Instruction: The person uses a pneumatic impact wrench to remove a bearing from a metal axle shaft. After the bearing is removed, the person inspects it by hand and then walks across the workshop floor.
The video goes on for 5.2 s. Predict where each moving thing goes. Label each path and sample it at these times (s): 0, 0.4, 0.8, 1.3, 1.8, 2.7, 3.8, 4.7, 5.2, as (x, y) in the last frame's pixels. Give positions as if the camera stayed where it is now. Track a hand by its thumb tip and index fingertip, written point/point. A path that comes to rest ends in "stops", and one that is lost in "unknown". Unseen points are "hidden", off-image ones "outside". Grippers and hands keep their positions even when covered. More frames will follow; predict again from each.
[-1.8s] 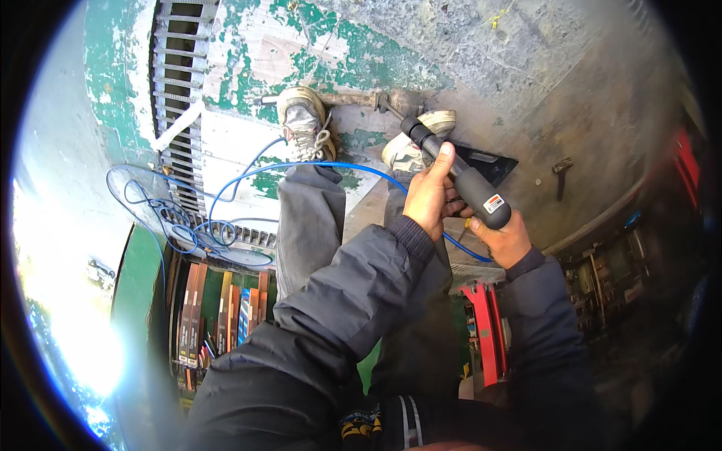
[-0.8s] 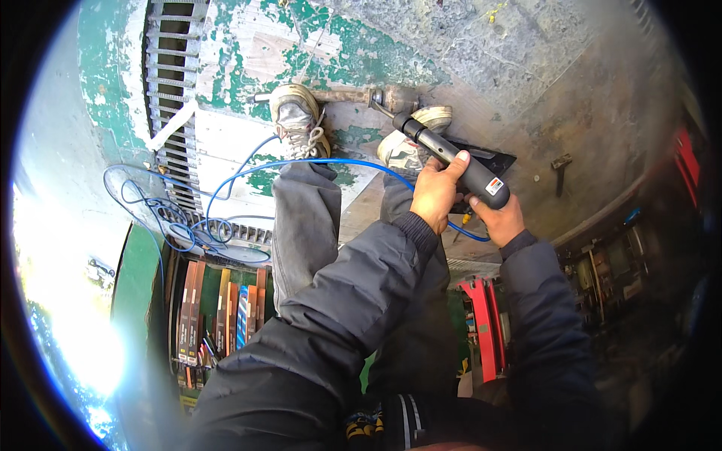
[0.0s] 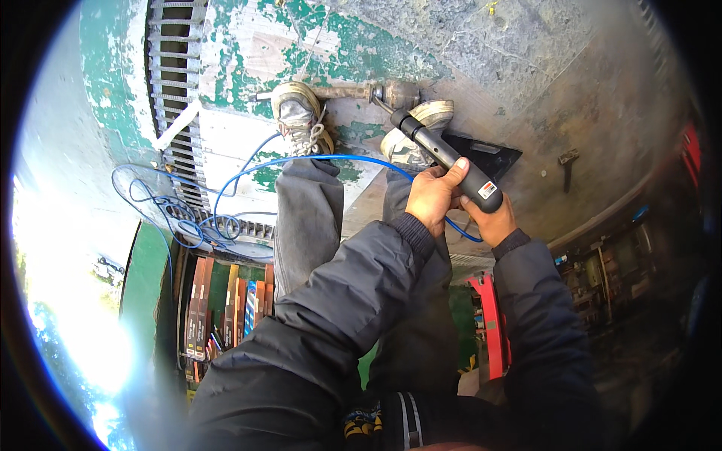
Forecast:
black pneumatic hammer with chisel bit: (453, 165) (457, 164) (448, 185) (441, 197) (453, 174) (463, 169) (460, 160) stops
left hand: (462, 157)/(465, 171) (465, 159)/(470, 174) (463, 188)/(456, 192) (420, 152)/(437, 165) (449, 145)/(449, 148) (448, 137)/(449, 144) (446, 125)/(447, 129) (451, 121)/(451, 125) (451, 126)/(454, 133)
right hand: (463, 199)/(465, 197) (468, 199)/(471, 195) (456, 228)/(458, 236) (452, 257)/(444, 240) (467, 217)/(474, 207) (497, 206)/(491, 178) (476, 195)/(480, 185) (478, 194)/(485, 189) (473, 204)/(480, 195)

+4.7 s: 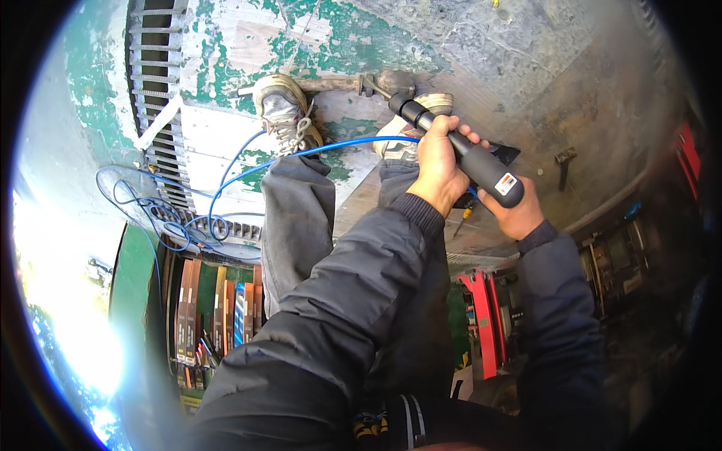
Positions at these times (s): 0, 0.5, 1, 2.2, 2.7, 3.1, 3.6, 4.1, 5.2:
black pneumatic hammer with chisel bit: (467, 154) (464, 158) (439, 181) (450, 159) (451, 156) (452, 154) (452, 155) (455, 152) (300, 208)
blue air hose: (305, 152) (300, 153) (294, 157) (291, 156) (291, 157) (290, 158) (288, 158) (289, 157) (331, 156)
left hand: (454, 117)/(454, 122) (455, 123)/(457, 130) (420, 139)/(429, 147) (434, 118)/(441, 131) (435, 117)/(444, 130) (434, 118)/(446, 134) (432, 115)/(449, 134) (435, 116)/(454, 134) (290, 168)/(314, 191)
right hand: (481, 194)/(488, 189) (477, 205)/(483, 196) (477, 223)/(472, 193) (483, 202)/(484, 184) (487, 195)/(484, 180) (488, 195)/(485, 176) (493, 192)/(487, 172) (493, 191)/(490, 173) (320, 277)/(327, 235)

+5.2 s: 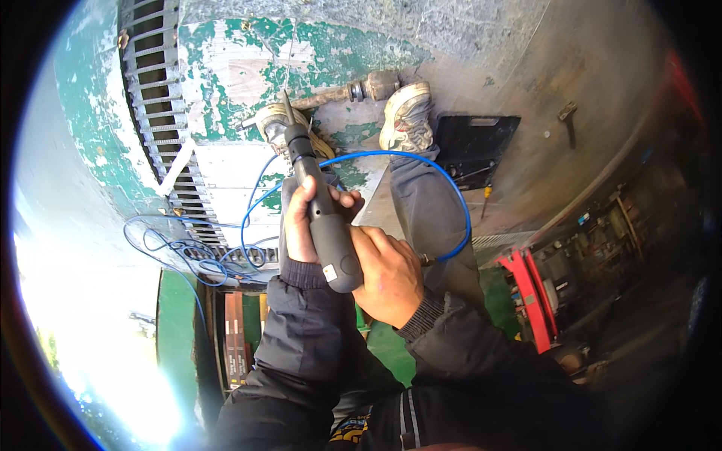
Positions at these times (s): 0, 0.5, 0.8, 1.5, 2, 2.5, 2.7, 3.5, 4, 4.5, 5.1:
black pneumatic hammer with chisel bit: (320, 210) (314, 185) (320, 179) (444, 138) (411, 145) (443, 166) (443, 151) (462, 104) (452, 101) (448, 86) (503, 147)
blue air hose: (338, 159) (359, 148) (364, 146) (351, 150) (354, 143) (298, 176) (300, 173) (304, 170) (301, 171) (300, 169) (330, 160)
left hand: (304, 177)/(330, 193) (301, 151)/(325, 172) (303, 145)/(329, 166) (326, 101)/(328, 94) (337, 118)/(332, 102) (410, 144)/(447, 149) (429, 136)/(451, 145) (436, 100)/(454, 111) (433, 97)/(449, 106) (419, 114)/(432, 127) (418, 159)/(428, 158)
right hand: (350, 270)/(349, 229) (342, 247)/(344, 208) (347, 235)/(349, 215) (428, 203)/(433, 178) (417, 211)/(414, 189) (486, 207)/(475, 176) (489, 191)/(475, 157) (509, 135)/(503, 125) (487, 130)/(489, 133) (485, 122)/(475, 114) (503, 206)/(488, 173)

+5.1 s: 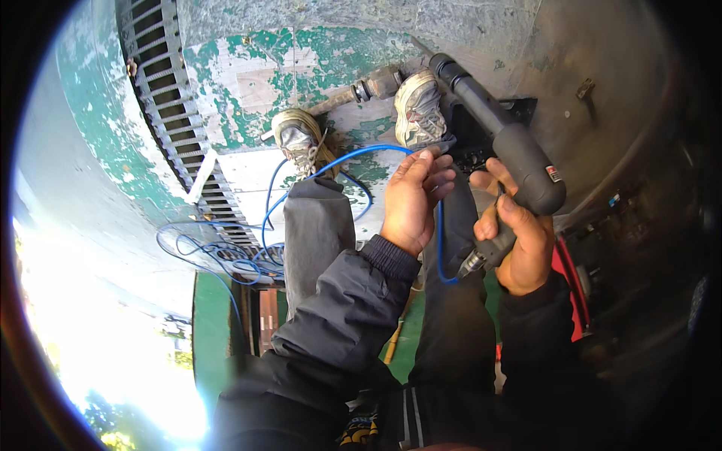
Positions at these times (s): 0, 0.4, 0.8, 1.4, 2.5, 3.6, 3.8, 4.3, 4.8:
black pneumatic hammer with chisel bit: (504, 135) (474, 209) (443, 203) (455, 203) (429, 199) (440, 168) (439, 172) (441, 175) (437, 177)
blue air hose: (338, 161) (341, 176) (370, 169) (381, 169) (363, 175) (331, 174) stops
left hand: (425, 153)/(436, 150) (391, 176)/(395, 174) (341, 120)/(343, 98) (331, 106)/(353, 94) (411, 206)/(413, 198) (428, 196)/(433, 184) stops
right hand: (507, 198)/(493, 162) (467, 261)/(459, 228) (438, 251)/(428, 222) (448, 249)/(439, 221) (423, 256)/(420, 220) (447, 219)/(440, 194) (445, 219)/(438, 197) (441, 207)/(434, 199) (436, 212)/(428, 199)

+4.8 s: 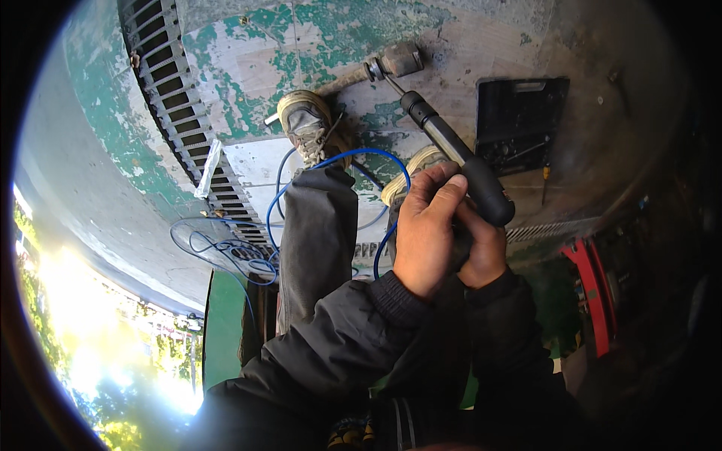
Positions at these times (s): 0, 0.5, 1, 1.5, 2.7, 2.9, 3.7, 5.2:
black pneumatic hammer with chisel bit: (463, 158) (458, 160) (452, 150) (446, 140) (451, 127) (457, 118) (486, 121) (496, 103)
blue air hose: (338, 157) (332, 157) (311, 166) (284, 171) (273, 171) (274, 170) (300, 166) (491, 293)
left hand: (455, 179)/(458, 170) (455, 181)/(458, 172) (448, 175)/(455, 167) (400, 142)/(420, 138) (420, 139)/(434, 138) (424, 132)/(438, 133) (464, 137)/(468, 136) (436, 110)/(463, 116)
right hand: (462, 202)/(453, 187) (457, 207)/(449, 190) (466, 195)/(453, 185) (480, 184)/(453, 190) (505, 166)/(465, 180) (521, 155)/(478, 172) (538, 153)/(497, 166) (510, 118)/(485, 144)

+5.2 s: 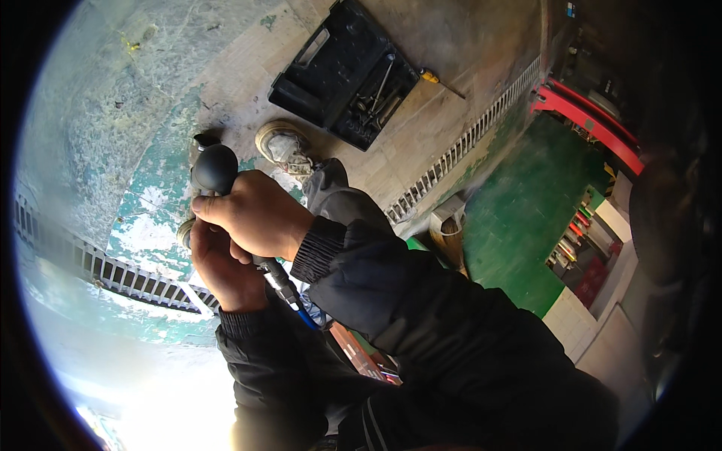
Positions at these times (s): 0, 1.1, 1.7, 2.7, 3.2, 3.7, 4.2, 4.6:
black pneumatic hammer with chisel bit: (217, 175) (224, 175) (222, 172) (216, 169) (207, 171) (221, 174) (227, 152) (229, 149)
blue air hose: (307, 318) (317, 313) (316, 311) (309, 298) (276, 282) (204, 278) (212, 276) (210, 272)
left hand: (199, 220)/(218, 200) (208, 225)/(224, 201) (205, 222)/(225, 208) (204, 225)/(221, 206) (205, 223)/(220, 210) (226, 216)/(238, 201) (198, 165)/(226, 145) (203, 143)/(220, 132)
right hand: (202, 208)/(217, 230) (211, 207)/(233, 237) (212, 212)/(213, 228) (204, 202)/(223, 227) (206, 195)/(220, 222) (242, 194)/(245, 185) (244, 180)/(256, 174) (242, 173)/(256, 181)

